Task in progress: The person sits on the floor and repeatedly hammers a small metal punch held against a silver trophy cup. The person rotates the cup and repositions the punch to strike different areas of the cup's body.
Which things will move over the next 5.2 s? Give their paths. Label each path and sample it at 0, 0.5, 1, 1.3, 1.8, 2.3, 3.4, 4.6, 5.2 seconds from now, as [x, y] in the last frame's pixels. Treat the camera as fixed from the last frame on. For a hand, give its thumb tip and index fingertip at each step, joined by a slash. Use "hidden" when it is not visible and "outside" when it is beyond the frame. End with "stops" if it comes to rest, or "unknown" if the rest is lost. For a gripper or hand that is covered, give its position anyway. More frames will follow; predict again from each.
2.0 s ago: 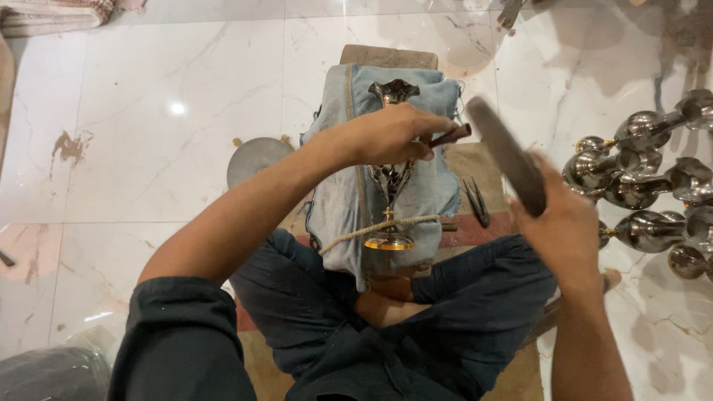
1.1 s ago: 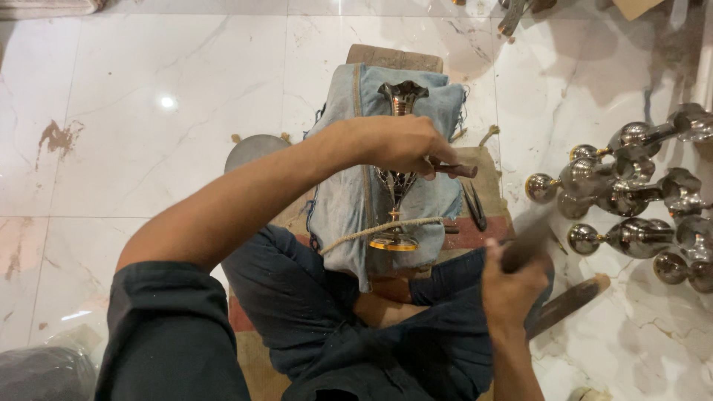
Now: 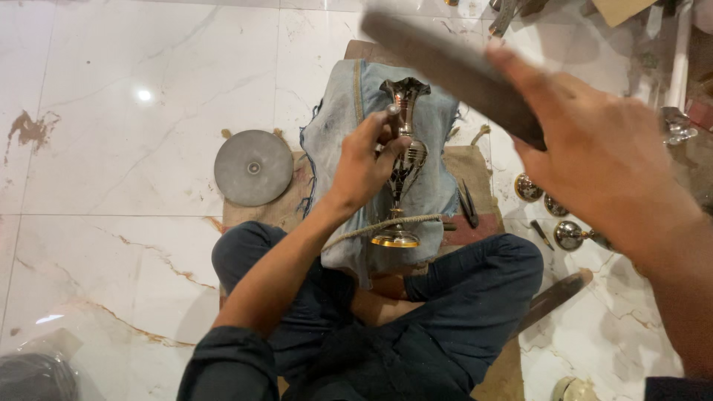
engraved silver vase: [405, 163] [405, 163] [396, 161] [417, 173] [465, 192] [552, 94] [546, 107] stops
plain silver vase: [621, 141] [621, 141] [621, 141] [621, 141] [621, 141] hidden [623, 143] [464, 143] [415, 154]
small metal punch: [392, 116] [263, 189] [374, 237] [371, 244] [374, 240] [376, 236] [373, 234] [386, 248] [389, 221]
dark wooden striking stick: [468, 80] [465, 241] [427, 307] stops
beige rope loop: [381, 225] [381, 225] [400, 219] [410, 226] [388, 235] [399, 225] [399, 223] hidden [405, 219]
left hand: [408, 139]/[400, 120] [265, 183]/[268, 175] [382, 241]/[375, 219] [367, 248]/[369, 225] [368, 242]/[369, 224] [379, 236]/[378, 227] [377, 236]/[370, 228] [381, 235]/[387, 222] [389, 218]/[389, 210]
right hand: [513, 135]/[486, 50] [452, 273]/[475, 235] [403, 131]/[434, 92] [404, 124]/[455, 68] [472, 182]/[532, 165] [575, 61]/[598, 63] [613, 115]/[634, 128] [509, 58]/[518, 53] [406, 69]/[416, 58]

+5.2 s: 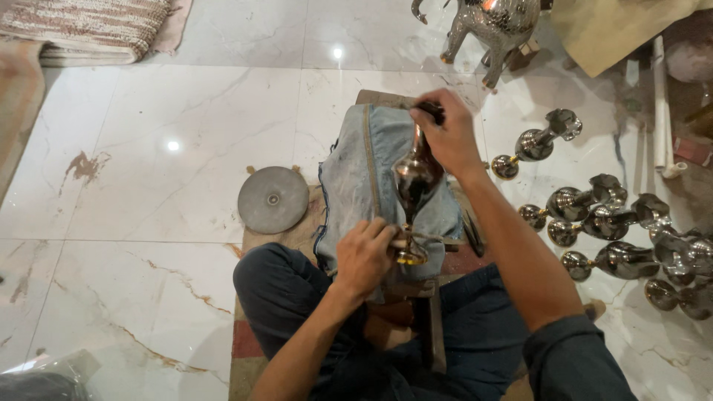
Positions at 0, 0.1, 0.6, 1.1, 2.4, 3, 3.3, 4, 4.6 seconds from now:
small metal punch: [397, 243] [395, 236] [330, 207] [294, 196] hidden hidden hidden hidden hidden
metal divider compass: [472, 234] [472, 234] [472, 234] [488, 219] [447, 192] [446, 192] [451, 196] [439, 203] [447, 189]
beige rope loop: [410, 235] [408, 232] [386, 235] stops
left hand: [396, 240]/[396, 232] [395, 232]/[394, 223] [346, 202]/[336, 203] [305, 187]/[295, 184] [422, 196]/[399, 159] [426, 200]/[400, 161] [422, 193]/[401, 161] [421, 192]/[402, 164] [405, 165]/[407, 160]
right hand: [407, 108]/[415, 100] [385, 104]/[388, 92] [451, 225]/[474, 216] [472, 207]/[474, 204] [449, 208]/[450, 178] [449, 209]/[449, 179] [448, 211]/[453, 186] [440, 210]/[447, 222] [446, 208]/[453, 188]

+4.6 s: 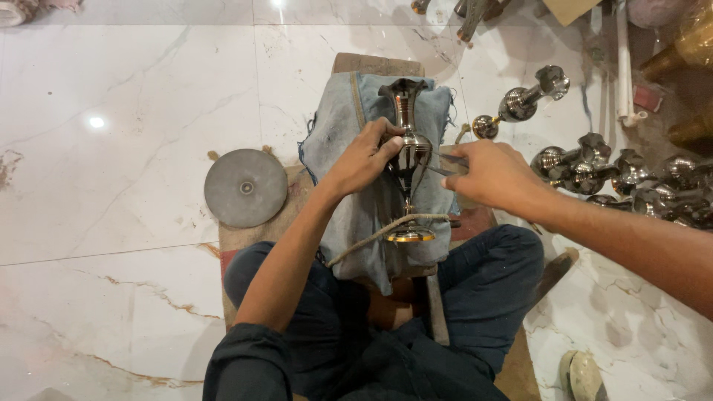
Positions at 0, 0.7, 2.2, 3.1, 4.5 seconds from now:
plain silver vase: [409, 154] [415, 155] [382, 158] [399, 157] [404, 158]
metal divider compass: [449, 165] [433, 179] [415, 199] [438, 172] [441, 183]
left hand: [400, 141]/[398, 134] [399, 142]/[403, 134] [396, 170]/[385, 133] [412, 175]/[399, 131] [412, 168]/[399, 134]
right hand: [449, 185]/[451, 161] [442, 207]/[430, 181] [411, 210]/[425, 191] [442, 188]/[442, 160] [439, 192]/[444, 186]

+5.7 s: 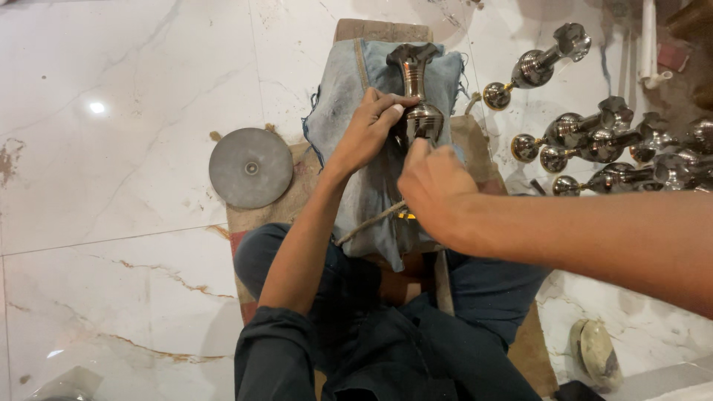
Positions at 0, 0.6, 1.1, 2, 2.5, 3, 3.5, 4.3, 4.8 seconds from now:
metal divider compass: [424, 138] [502, 172] [481, 156] [457, 147] [452, 146] [465, 153] [454, 166] hidden hidden
left hand: [401, 106]/[419, 94] [432, 75]/[421, 86] [427, 89]/[383, 78] [434, 148]/[389, 108] [433, 148]/[388, 107] [428, 150]/[390, 110] [423, 151]/[388, 113] [388, 114]/[402, 102] [397, 119]/[409, 103]
right hand: [433, 191]/[433, 173] [484, 188]/[489, 137] [487, 173]/[491, 137] [462, 168]/[463, 130] [461, 166]/[460, 128] [463, 168]/[466, 137] [456, 174]/[459, 163] [457, 161]/[458, 152] [453, 184]/[449, 160]

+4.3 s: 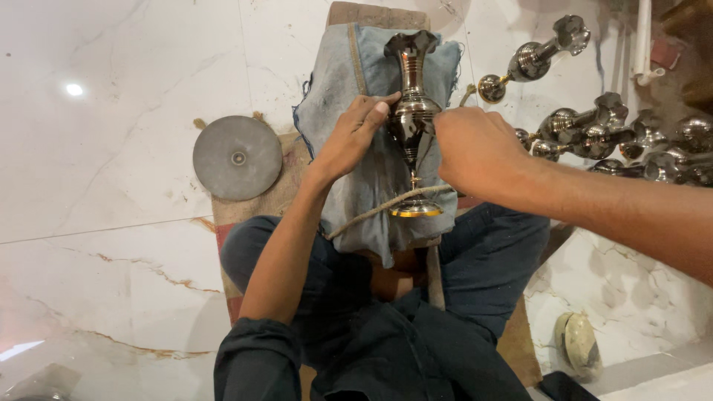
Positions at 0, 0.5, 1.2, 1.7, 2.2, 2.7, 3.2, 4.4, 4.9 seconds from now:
small metal punch: hidden hidden [259, 201] [302, 228] [387, 236] [364, 210] [364, 218] [357, 222] [358, 221]
dark wooden striking stick: [435, 276] [435, 276] [435, 276] [435, 276] [435, 276] [435, 276] [435, 276] [435, 276] [423, 258]
metal divider compass: hidden hidden [471, 157] [457, 173] [467, 171] stops
left hand: [382, 104]/[397, 93] [392, 111]/[404, 94] [276, 187]/[263, 185] [305, 258]/[303, 236] [396, 225]/[403, 241] [378, 192]/[382, 217] [374, 196]/[384, 224] [366, 203]/[376, 230] [367, 205]/[378, 229]
right hand: [452, 156]/[453, 147] [448, 179]/[444, 154] [466, 167]/[462, 132] [466, 193]/[462, 168] [501, 216]/[504, 199] [554, 358]/[550, 339] [559, 381]/[544, 365] [449, 263]/[451, 239] [410, 282]/[419, 249]

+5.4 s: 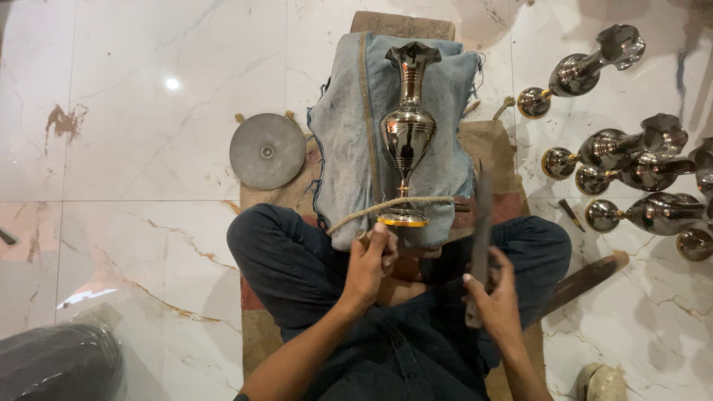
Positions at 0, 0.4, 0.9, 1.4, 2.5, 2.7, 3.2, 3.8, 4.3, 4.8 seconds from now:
small metal punch: [365, 238] [368, 219] [401, 91] [457, 124] [401, 118] [445, 117] [468, 128] [464, 118] [446, 109] [387, 105]
dark wooden striking stick: [480, 245] [584, 179] [529, 220] [535, 179] [508, 118] [541, 135] [482, 184] [586, 153] [527, 123] [453, 70]
left hand: [378, 224]/[386, 248] [393, 216]/[377, 209] [420, 119]/[411, 90] [439, 145]/[470, 111] [420, 130]/[415, 106] [430, 136]/[446, 113] [445, 143]/[479, 120] [443, 136]/[469, 110] [435, 129]/[452, 99] [411, 121]/[399, 109]
right hand: [470, 279]/[491, 248] [509, 217]/[531, 204] [487, 249]/[519, 228] [514, 217]/[575, 171] [573, 165]/[530, 97] [566, 191]/[555, 129] [478, 218]/[506, 169] [518, 193]/[565, 150] [545, 161]/[587, 84] [535, 96]/[456, 15]

